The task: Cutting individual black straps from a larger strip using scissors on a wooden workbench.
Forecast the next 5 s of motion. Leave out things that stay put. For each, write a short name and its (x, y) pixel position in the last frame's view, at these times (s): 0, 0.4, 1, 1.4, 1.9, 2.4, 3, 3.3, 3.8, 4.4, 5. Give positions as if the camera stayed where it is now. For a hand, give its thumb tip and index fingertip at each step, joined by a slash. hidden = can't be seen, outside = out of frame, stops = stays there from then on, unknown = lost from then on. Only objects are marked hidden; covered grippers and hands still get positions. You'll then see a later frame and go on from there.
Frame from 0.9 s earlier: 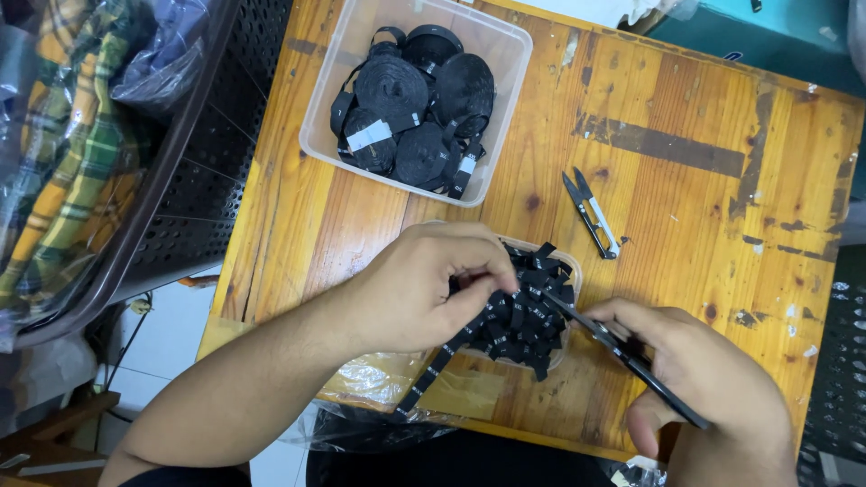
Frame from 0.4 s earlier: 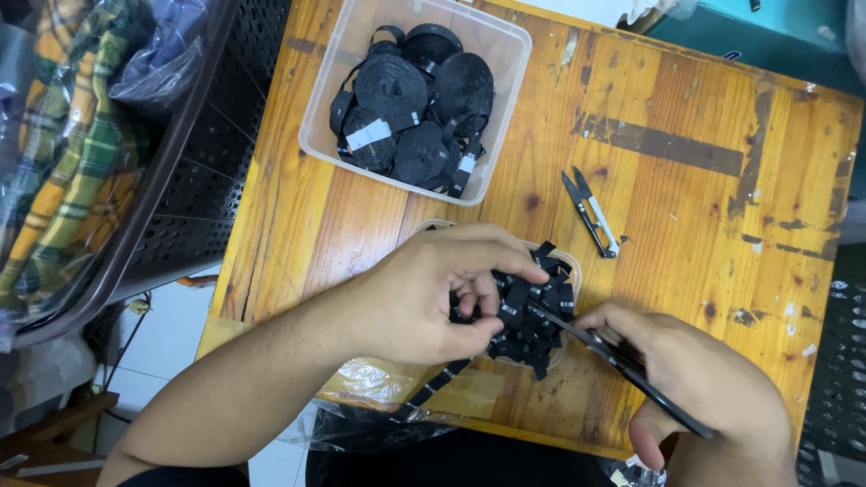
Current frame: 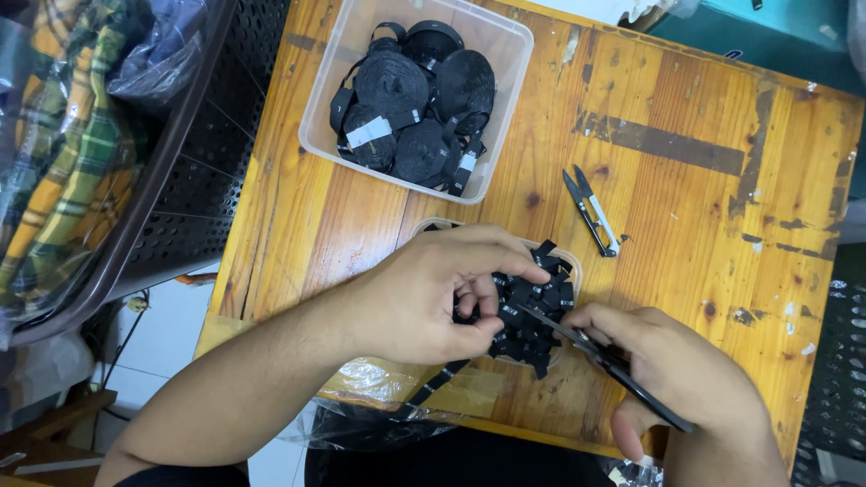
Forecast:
large black scissors: (599, 356) (597, 353) (595, 350) (611, 342) (613, 352) (601, 356) (596, 352) (627, 351) (691, 297) (682, 301) (682, 301)
long black printed strip: (452, 369) (450, 371) (449, 370) (442, 358) (459, 363) (446, 372) (444, 374) (430, 369) (436, 360) (425, 362) (413, 377)
left hand: (498, 326)/(542, 287) (498, 328)/(544, 289) (495, 324)/(545, 285) (495, 300)/(487, 285) (497, 318)/(537, 278) (495, 325)/(542, 290) (494, 327)/(543, 288) (484, 310)/(529, 288) (478, 282)/(506, 276) (495, 254)/(499, 240) (490, 251)/(502, 223)
right hand: (623, 444)/(560, 333) (599, 442)/(564, 338) (580, 420)/(570, 336) (630, 427)/(584, 337) (651, 437)/(590, 351) (639, 449)/(570, 339) (590, 439)/(571, 338) (609, 426)/(597, 325) (655, 297)/(713, 304) (631, 256)/(631, 230) (584, 235)/(587, 228)

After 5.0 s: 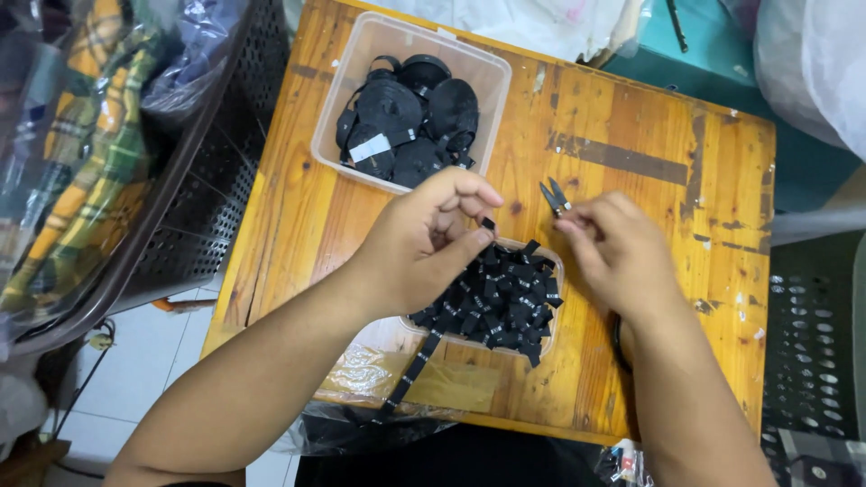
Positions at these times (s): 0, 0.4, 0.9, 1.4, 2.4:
long black printed strip: (428, 346) (461, 348) (461, 352) (480, 336) (324, 273)
left hand: (490, 232)/(499, 207) (508, 274)/(524, 219) (503, 307)/(536, 237) (535, 296)/(541, 254) (318, 285)/(340, 249)
right hand: (563, 228)/(565, 222) (528, 276)/(515, 244) (514, 311)/(507, 294) (555, 264)/(557, 271) (589, 217)/(592, 222)

